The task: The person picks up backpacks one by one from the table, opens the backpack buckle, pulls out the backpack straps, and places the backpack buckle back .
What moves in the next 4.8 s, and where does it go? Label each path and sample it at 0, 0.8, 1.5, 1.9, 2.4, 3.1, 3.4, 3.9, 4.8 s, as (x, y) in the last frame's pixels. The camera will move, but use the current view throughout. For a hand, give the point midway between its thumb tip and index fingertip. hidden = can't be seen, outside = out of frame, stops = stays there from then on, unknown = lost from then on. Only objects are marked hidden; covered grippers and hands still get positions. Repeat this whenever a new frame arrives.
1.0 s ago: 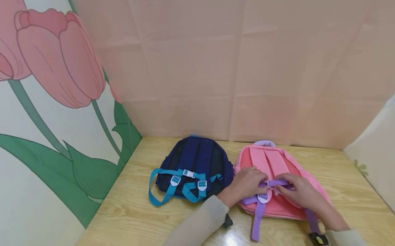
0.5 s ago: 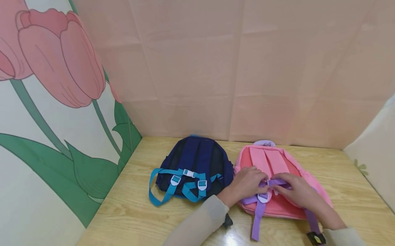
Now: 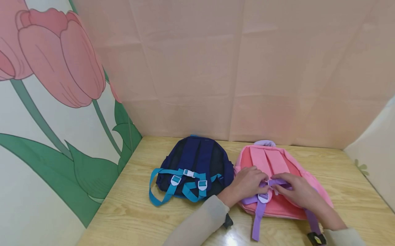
right hand: (280, 184) (283, 183) (289, 183) (281, 183) (277, 185) (280, 184) (282, 185) (285, 185) (291, 186)

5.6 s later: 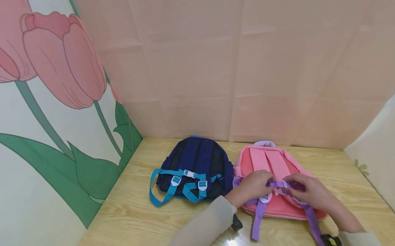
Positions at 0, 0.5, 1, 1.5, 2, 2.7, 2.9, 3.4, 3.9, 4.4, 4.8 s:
right hand: (293, 187) (296, 187) (300, 187) (302, 188) (304, 189) (310, 188) (311, 189) (316, 190) (319, 190) stops

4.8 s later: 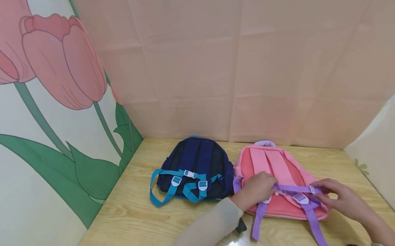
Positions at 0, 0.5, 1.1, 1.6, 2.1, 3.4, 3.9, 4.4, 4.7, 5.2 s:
left hand: (284, 189) (284, 189) (284, 190) (284, 188) (274, 180) (213, 172) (201, 173) (196, 173) stops
right hand: (321, 192) (322, 194) (324, 197) (324, 196) (315, 182) (243, 169) (224, 169) (210, 170) (204, 172) (199, 175)

